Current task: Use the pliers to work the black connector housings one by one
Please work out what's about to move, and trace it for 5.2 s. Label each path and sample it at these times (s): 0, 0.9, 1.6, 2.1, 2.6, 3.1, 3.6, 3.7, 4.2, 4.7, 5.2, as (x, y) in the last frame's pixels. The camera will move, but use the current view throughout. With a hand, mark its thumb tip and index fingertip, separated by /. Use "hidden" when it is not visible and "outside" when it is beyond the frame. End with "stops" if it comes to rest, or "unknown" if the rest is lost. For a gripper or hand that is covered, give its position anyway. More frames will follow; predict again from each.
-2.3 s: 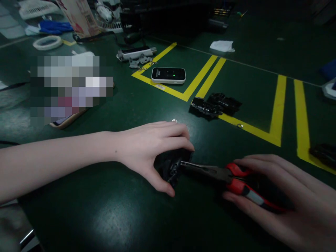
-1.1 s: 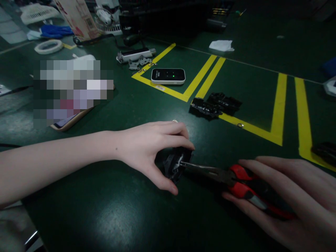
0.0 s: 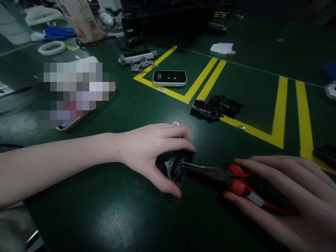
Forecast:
red-handled needle-nose pliers: (232, 178) (235, 178) (234, 178) (233, 178) (236, 177) (234, 177) (238, 175) (238, 175) (238, 176) (233, 178) (233, 177)
left hand: (177, 195)/(195, 155) (176, 194)/(196, 155) (177, 195)/(195, 155) (179, 196)/(196, 152) (179, 197)/(206, 149) (179, 191)/(200, 149) (178, 191)/(202, 154) (177, 191)/(202, 154) (178, 192)/(204, 154) (178, 196)/(204, 162) (179, 194)/(207, 149)
right hand: (229, 191)/(239, 162) (237, 193)/(245, 163) (232, 193)/(235, 166) (233, 196)/(236, 165) (234, 193)/(237, 165) (232, 190)/(235, 164) (238, 189)/(239, 164) (238, 189)/(240, 164) (238, 189)/(239, 164) (236, 192)/(236, 167) (233, 189)/(237, 161)

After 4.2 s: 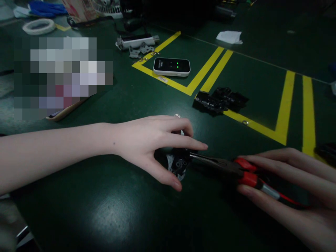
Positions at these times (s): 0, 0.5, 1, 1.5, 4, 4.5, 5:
black connector housing: (179, 161) (176, 163) (177, 161) (178, 158) (180, 157) (180, 155) (185, 145)
left hand: (178, 187)/(207, 148) (178, 191)/(206, 156) (179, 188)/(210, 143) (179, 185)/(207, 137) (177, 187)/(201, 145) (177, 180)/(204, 143) (174, 156)/(197, 134)

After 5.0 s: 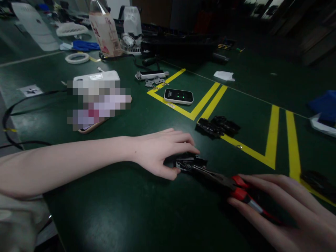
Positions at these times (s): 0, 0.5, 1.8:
red-handled needle-nose pliers: (234, 186) (244, 185) (245, 185)
black connector housing: (189, 163) (194, 159) (199, 162)
left hand: (180, 172)/(199, 155) (188, 170)/(202, 148) (184, 159)/(192, 150)
right hand: (238, 199)/(242, 177) (237, 191)/(245, 172) (241, 197)/(247, 174)

